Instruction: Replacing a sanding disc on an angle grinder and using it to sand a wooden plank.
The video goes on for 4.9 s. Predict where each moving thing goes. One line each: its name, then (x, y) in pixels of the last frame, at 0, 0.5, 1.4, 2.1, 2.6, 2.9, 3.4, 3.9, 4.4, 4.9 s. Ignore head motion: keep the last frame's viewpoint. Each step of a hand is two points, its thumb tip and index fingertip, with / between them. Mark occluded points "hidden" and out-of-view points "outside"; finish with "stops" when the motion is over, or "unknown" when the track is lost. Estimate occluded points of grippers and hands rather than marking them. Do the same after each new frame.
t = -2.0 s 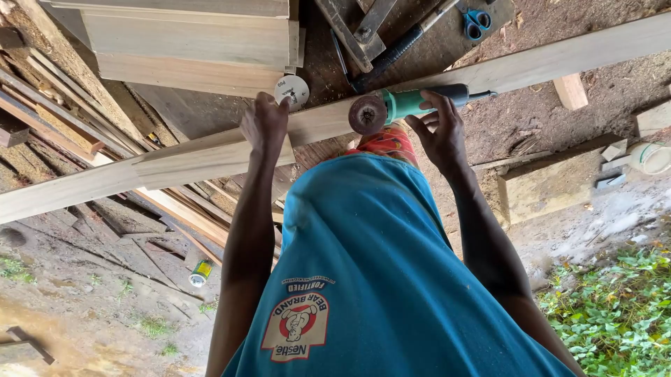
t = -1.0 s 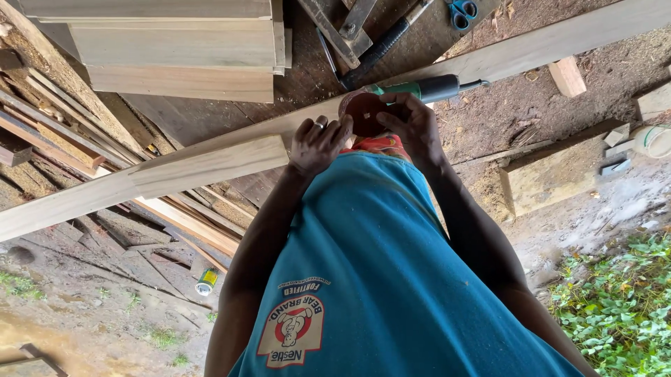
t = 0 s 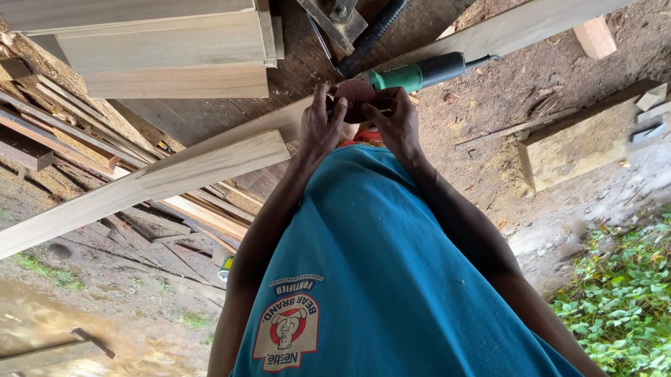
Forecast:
left hand: (340, 100)/(338, 91) (353, 95)/(344, 89) (347, 106)/(341, 105) (350, 99)/(340, 93) (353, 95)/(343, 85) (348, 94)/(343, 86) (348, 99)/(345, 89) (350, 96)/(340, 88) (338, 99)/(324, 96) (339, 107)/(341, 91)
right hand: (367, 104)/(379, 94) (359, 106)/(375, 92) (357, 96)/(366, 80) (360, 104)/(374, 99) (362, 97)/(375, 98) (359, 98)/(376, 99) (360, 99)/(373, 96) (364, 93)/(380, 94) (359, 95)/(374, 84) (360, 93)/(374, 87)

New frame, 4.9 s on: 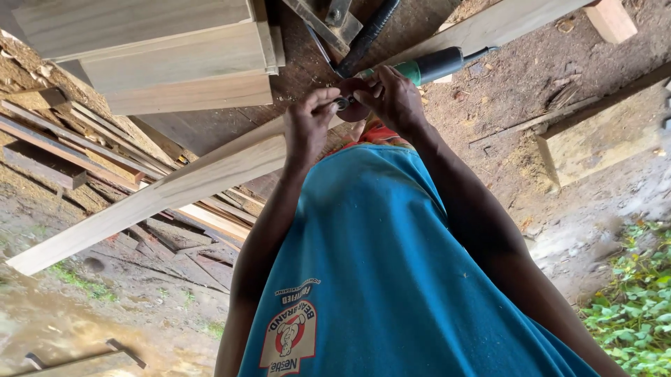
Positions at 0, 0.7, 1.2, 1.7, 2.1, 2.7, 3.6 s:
green and black angle grinder: (408, 73) (408, 73) (408, 73) (408, 73) (393, 82) (504, 189) (643, 167)
reddish sanding disc with pale back: (352, 99) (353, 99) (351, 99) (353, 100) (349, 96) (411, 175) (565, 142)
small metal lock nut: (342, 103) hidden hidden hidden (349, 98) (412, 178) (559, 146)
left hand: (336, 107)/(337, 92) (348, 98)/(348, 91) (352, 101)/(338, 85) (347, 101)/(336, 92) (347, 98)/(335, 88) (413, 180)/(414, 120) (569, 142)/(535, 127)
right hand: (357, 92)/(371, 86) (358, 98)/(365, 85) (355, 103)/(370, 85) (355, 100)/(369, 83) (387, 95)/(374, 59) (483, 141)/(435, 182) (627, 141)/(557, 123)

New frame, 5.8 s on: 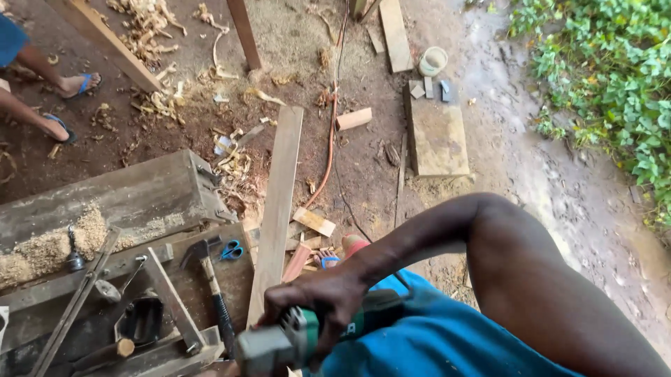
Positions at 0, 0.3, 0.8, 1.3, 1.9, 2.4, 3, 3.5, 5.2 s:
green and black angle grinder: (327, 325) (333, 278) (331, 277) (305, 314) (294, 339) (305, 325) (332, 277) (304, 302) (258, 369)
reddish sanding disc with pale back: hidden hidden (268, 288) (262, 366) outside (258, 339) (257, 285) (244, 323) outside
small metal lock nut: hidden hidden (267, 290) hidden hidden hidden (269, 276) hidden hidden
left hand: (331, 356)/(285, 318) (306, 266)/(282, 255) (165, 290)/(216, 277) (231, 311)/(266, 309) (230, 329)/(257, 357) (244, 339)/(249, 329) (211, 243)/(235, 245) (169, 321)/(215, 313) outside
right hand: (319, 361)/(269, 332) (318, 263)/(303, 279) (310, 264)/(291, 275) (318, 337)/(262, 317) (329, 360)/(266, 344) (303, 338)/(262, 304) (305, 254)/(287, 278) (293, 310)/(271, 291) (290, 328)/(273, 317)

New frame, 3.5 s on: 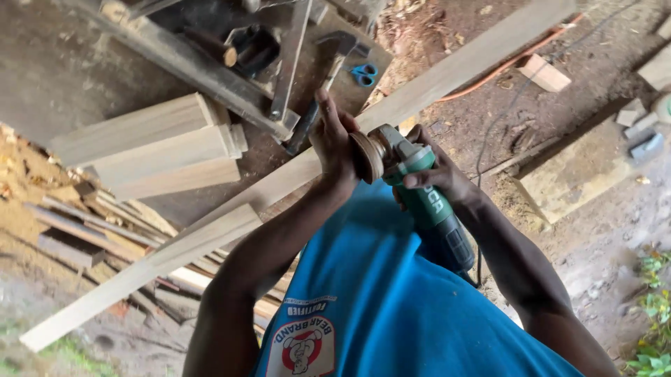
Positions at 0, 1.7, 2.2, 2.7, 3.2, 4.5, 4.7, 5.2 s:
green and black angle grinder: (425, 197) (412, 222) (438, 201) (442, 194) (362, 199) (299, 176) stops
reddish sanding disc with pale back: (363, 157) (337, 242) (369, 183) (389, 144) (304, 178) (266, 184) stops
small metal lock nut: hidden hidden hidden (387, 145) (304, 180) (267, 185) (265, 188) (263, 191)
left hand: (321, 90)/(351, 124) (256, 225)/(316, 225) (406, 121)/(393, 129) (365, 138)/(374, 95) (327, 199)/(280, 155) (283, 188)/(249, 176) stops
right hand: (406, 191)/(399, 156) (415, 209)/(409, 186) (427, 168)/(399, 168) (438, 150)/(386, 160) (350, 186)/(327, 179) (277, 196)/(257, 166) (271, 194)/(256, 177) (264, 190)/(265, 182)

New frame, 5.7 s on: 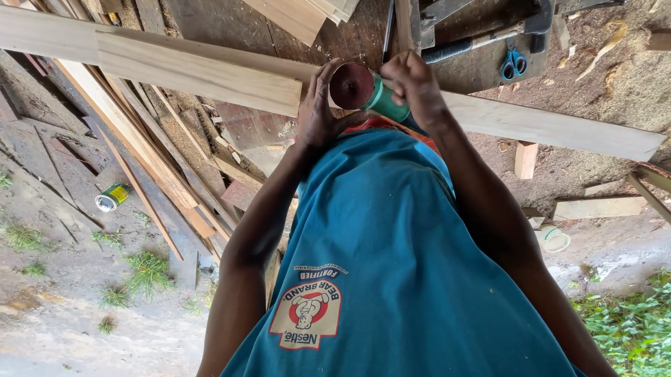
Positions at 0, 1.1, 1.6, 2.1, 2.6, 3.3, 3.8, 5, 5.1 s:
left hand: (369, 114)/(337, 61) (346, 86)/(337, 74) (343, 84)/(338, 72) (341, 92)/(338, 82) (341, 94)/(338, 76) (330, 84)/(337, 73) (346, 82)/(343, 72) (345, 89)/(337, 81) (345, 90)/(336, 81)
right hand: (388, 71)/(391, 68) (351, 80)/(359, 74) (347, 85)/(358, 73) (350, 84)/(357, 68) (352, 94)/(366, 80) (352, 97)/(367, 85) (352, 98)/(368, 85) (354, 82)/(365, 80) (354, 85)/(365, 79)

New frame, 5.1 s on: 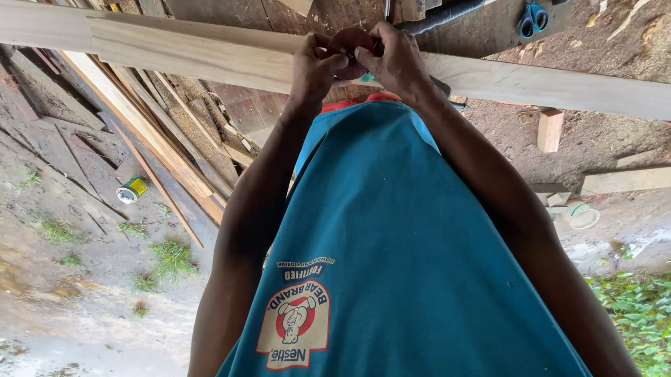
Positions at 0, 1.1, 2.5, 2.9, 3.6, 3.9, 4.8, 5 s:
small metal lock nut: hidden hidden hidden hidden hidden (388, 52) (346, 54) (346, 52)
left hand: (346, 60)/(335, 50) (347, 57)/(334, 59) (353, 58)/(345, 64) (339, 55)/(330, 46) (338, 55)/(329, 52) (336, 56)/(333, 52) (339, 52)/(328, 48) (338, 53)/(327, 49)
right hand: (355, 53)/(367, 46) (356, 54)/(369, 47) (358, 50)/(369, 37) (356, 49)/(367, 37) (362, 43)/(388, 25) (392, 45)/(388, 30) (347, 48)/(352, 42) (346, 48)/(350, 44)

